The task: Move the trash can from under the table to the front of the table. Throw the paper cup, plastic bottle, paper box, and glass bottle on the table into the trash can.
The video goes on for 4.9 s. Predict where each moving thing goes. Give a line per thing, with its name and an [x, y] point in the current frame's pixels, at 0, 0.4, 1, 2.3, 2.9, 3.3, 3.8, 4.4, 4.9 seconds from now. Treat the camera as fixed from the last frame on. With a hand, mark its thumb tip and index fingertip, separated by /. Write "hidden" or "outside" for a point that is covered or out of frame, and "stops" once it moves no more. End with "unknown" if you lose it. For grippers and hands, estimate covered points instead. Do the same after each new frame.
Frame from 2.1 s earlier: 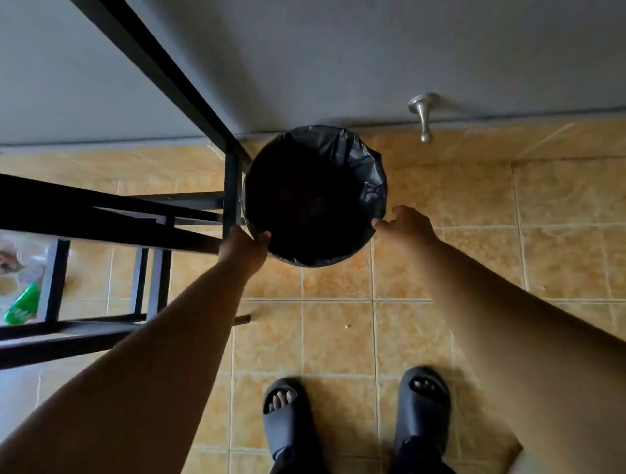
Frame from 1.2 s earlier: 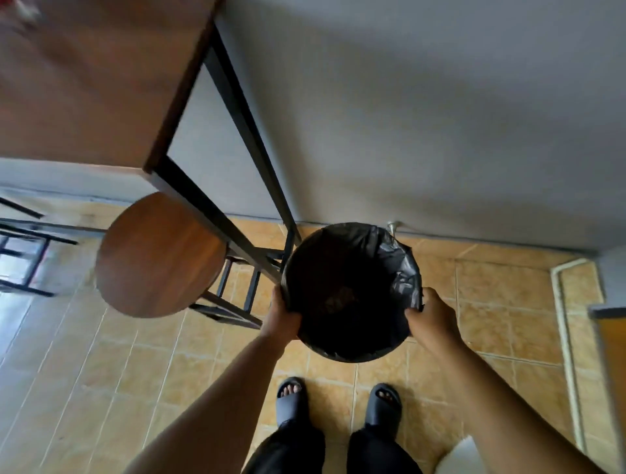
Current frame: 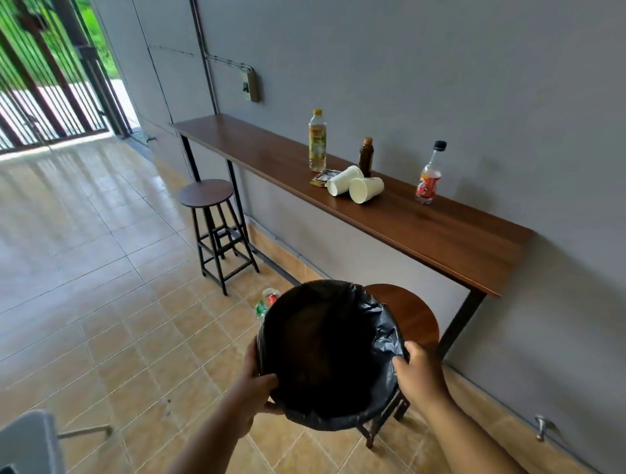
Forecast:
trash can with black liner: [332, 355] [290, 293] [284, 224] [288, 212] [291, 213] [298, 218] [300, 219] [287, 209] [277, 207]
white paper cup: [366, 190] [366, 190] [366, 190] [377, 178] [283, 229] [288, 236] [290, 236] [280, 227] [265, 224]
clear bottle with red label and black cap: [429, 176] [429, 176] [429, 176] [429, 176] [429, 176] [427, 180] [367, 151] [291, 237] [280, 235]
left hand: [282, 383]/[269, 335] [247, 314]/[239, 279] [254, 231]/[247, 204] [254, 216]/[262, 191] [258, 216]/[265, 192] [264, 220]/[272, 195] [265, 221]/[273, 196] [253, 213]/[259, 191] [242, 213]/[245, 188]
right hand: [395, 359]/[393, 353] [343, 292]/[350, 282] [334, 225]/[334, 231] [384, 172]/[387, 164] [344, 178]/[340, 175] [420, 155]/[433, 145] [377, 124]/[383, 116] [304, 184]/[303, 180] [345, 168]/[363, 173]

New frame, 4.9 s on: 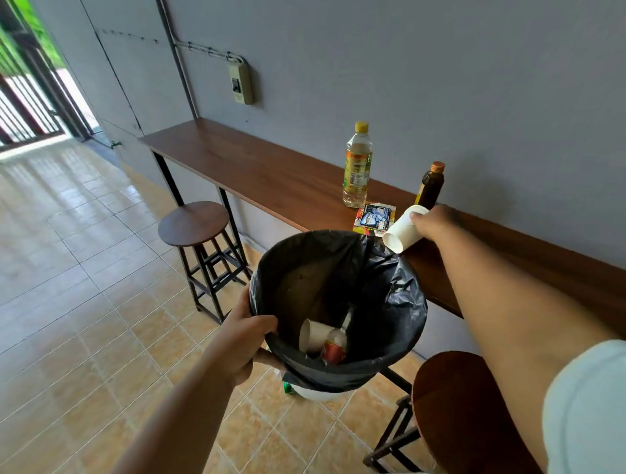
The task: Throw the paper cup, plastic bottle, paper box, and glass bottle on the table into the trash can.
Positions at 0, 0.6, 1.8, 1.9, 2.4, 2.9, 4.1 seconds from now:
trash can with black liner: [337, 312] [333, 309] [330, 298] [330, 299] [327, 298] [334, 299] [330, 307]
white paper cup: [316, 336] [311, 332] [309, 314] [310, 313] [311, 315] hidden hidden
white paper cup: [405, 229] [357, 246] [312, 334] [312, 334] [312, 333] [315, 338] [315, 349]
clear bottle with red label and black cap: [336, 343] [331, 338] [331, 317] [331, 317] [331, 318] hidden hidden
flat colorful paper box: [375, 219] [375, 219] [380, 209] [380, 209] [323, 286] [322, 310] [311, 326]
brown glass bottle with orange cap: [429, 187] [429, 187] [429, 187] [429, 187] [429, 187] [429, 187] [300, 310]
left hand: [281, 334]/[276, 278] [280, 328]/[275, 277] [276, 323]/[271, 272] [277, 321]/[271, 272] [276, 320]/[272, 271] [277, 322]/[276, 273] [277, 331]/[278, 281]
right hand: [410, 212]/[432, 215] [370, 225]/[365, 232] [394, 216]/[395, 216] [399, 215]/[398, 213] [343, 277]/[340, 274] [396, 184]/[393, 184] [326, 287]/[323, 285]

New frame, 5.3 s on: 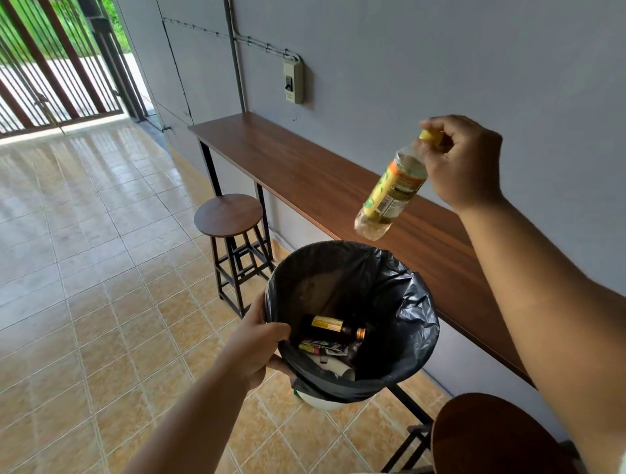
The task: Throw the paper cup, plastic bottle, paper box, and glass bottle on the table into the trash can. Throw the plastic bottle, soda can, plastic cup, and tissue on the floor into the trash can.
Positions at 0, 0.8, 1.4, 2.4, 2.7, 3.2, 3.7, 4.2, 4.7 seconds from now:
trash can with black liner: [351, 323] [333, 346] [271, 347] [230, 380] [230, 372] stops
white paper cup: [335, 367] [308, 390] [258, 399] [231, 408] [232, 397] stops
flat colorful paper box: [325, 348] [297, 367] [243, 379] [223, 398] [224, 388] stops
brown glass bottle with orange cap: [335, 327] [295, 340] [272, 347] [240, 373] [240, 371] stops
plastic bottle with yellow cap and label: [394, 190] [325, 347] [259, 359] [235, 384] [235, 378] stops
crushed clear bottle with green label: hidden hidden hidden [280, 368] [280, 368] [280, 368] [280, 368] [290, 357] [291, 345]
left hand: [292, 342]/[290, 288] [272, 367]/[272, 310] [216, 384]/[213, 332] [201, 409]/[197, 383] [205, 397]/[205, 375] [205, 389]/[192, 376] [278, 362]/[278, 352] [298, 368]/[284, 362] [297, 356]/[288, 360]
right hand: [420, 137]/[426, 123] [314, 300]/[309, 286] [274, 312]/[266, 295] [269, 364]/[264, 362] [264, 360]/[260, 361] [258, 356]/[257, 354] [295, 353]/[297, 348] [313, 395]/[314, 383] [310, 390]/[311, 377]

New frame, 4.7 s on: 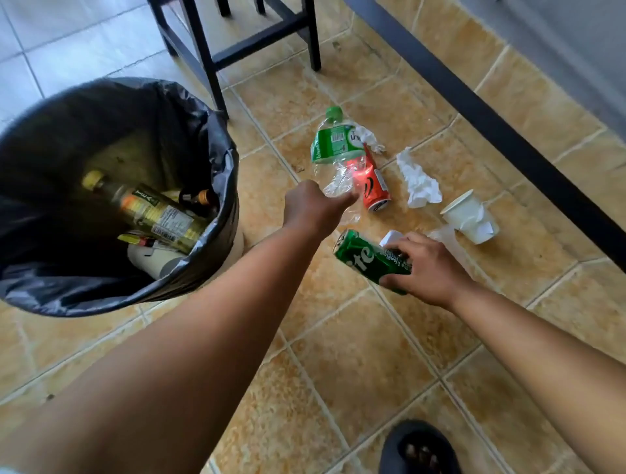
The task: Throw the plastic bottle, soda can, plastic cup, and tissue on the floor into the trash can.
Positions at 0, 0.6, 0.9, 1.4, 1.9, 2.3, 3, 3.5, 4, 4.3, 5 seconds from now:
crushed clear bottle with green label: [338, 159] [59, 145] [118, 213] [144, 222] stops
green Sprite can: [373, 261] [135, 90] [161, 181] [196, 192] stops
dented red soda can: [370, 180] [370, 180] [370, 180] [370, 180] [369, 175] [360, 182] [106, 101] [97, 192] [92, 240] stops
clear plastic cup: [449, 245] [449, 245] [449, 245] [449, 245] [448, 253] [443, 248] [249, 88] [162, 209] stops
crumpled white tissue: [368, 137] [368, 137] [368, 137] [368, 137] [368, 137] [368, 137] [368, 137] [368, 137] [368, 137] [357, 133] [355, 153]
crumpled white tissue: [418, 181] [418, 181] [418, 181] [418, 181] [418, 181] [418, 181] [418, 181] [418, 181] [418, 181] [411, 158] [410, 167]
left hand: [356, 187]/[325, 198] [80, 188]/[60, 217] [130, 226]/[78, 265] [330, 160]/[309, 151] [385, 175]/[361, 205] [379, 191]/[357, 200] [121, 142]/[107, 167] [93, 167]/[49, 172] [382, 152]/[373, 142] [361, 172]/[354, 150] [343, 168]/[342, 161]
right hand: [382, 281]/[384, 248] [128, 116]/[158, 94] [134, 193]/[177, 160] [399, 179]/[404, 175] [438, 277]/[462, 249] [445, 267]/[462, 248] [247, 125]/[269, 91] [203, 184]/[224, 150] [407, 178]/[412, 166] [413, 186]/[407, 180] [407, 191]/[404, 186]

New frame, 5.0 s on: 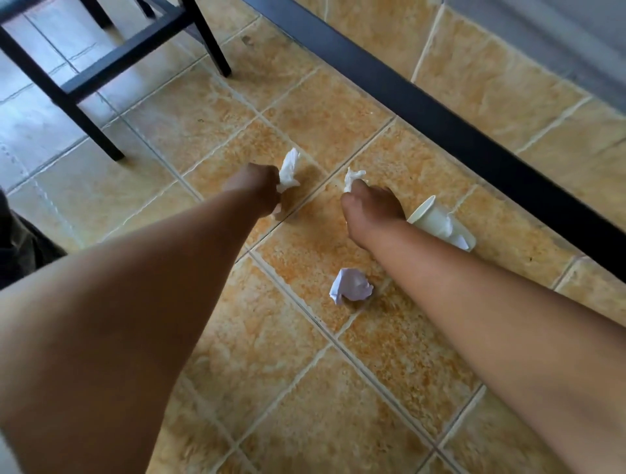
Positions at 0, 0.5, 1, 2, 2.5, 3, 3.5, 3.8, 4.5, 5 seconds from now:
trash can with black liner: [20, 246] [20, 246] [20, 246] [20, 246] [20, 246] [20, 246] [20, 246] [31, 282] [46, 287] hidden
green Sprite can: outside outside outside outside outside outside outside [13, 345] hidden hidden
crumpled white tissue: [288, 171] [283, 161] outside outside outside outside outside outside hidden hidden
crumpled white tissue: [354, 180] [318, 184] outside outside outside outside outside [17, 307] hidden hidden
crumpled pale purple paper ball: [351, 286] [351, 286] [355, 286] [363, 286] [333, 290] outside outside outside hidden hidden
white paper cup with handle: [442, 225] [442, 225] [442, 225] [437, 228] [387, 230] outside outside outside hidden hidden
left hand: [274, 194]/[273, 185] [268, 190]/[263, 188] outside [367, 302]/[357, 258] [322, 299]/[327, 281] outside outside outside unknown
right hand: [356, 211]/[352, 204] [322, 196]/[318, 183] outside [434, 258]/[461, 221] [383, 258]/[406, 217] outside outside outside unknown

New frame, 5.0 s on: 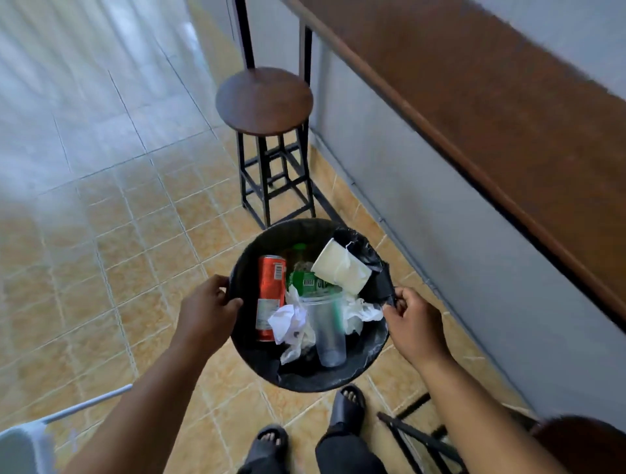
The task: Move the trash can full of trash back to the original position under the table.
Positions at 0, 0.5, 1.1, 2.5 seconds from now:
trash can with black liner: [311, 305] [434, 416] outside outside
crushed clear bottle with green label: [303, 277] [510, 462] hidden outside
dented red soda can: [271, 298] outside hidden outside
clear plastic cup: [327, 327] outside hidden outside
crumpled white tissue: [297, 345] outside outside outside
crumpled white tissue: [360, 313] outside hidden outside
crumpled pale purple paper ball: [287, 323] outside hidden outside
white paper cup with handle: [341, 267] outside hidden outside
left hand: [236, 298]/[232, 282] [357, 418]/[380, 361] unknown
right hand: [388, 306]/[391, 308] outside unknown

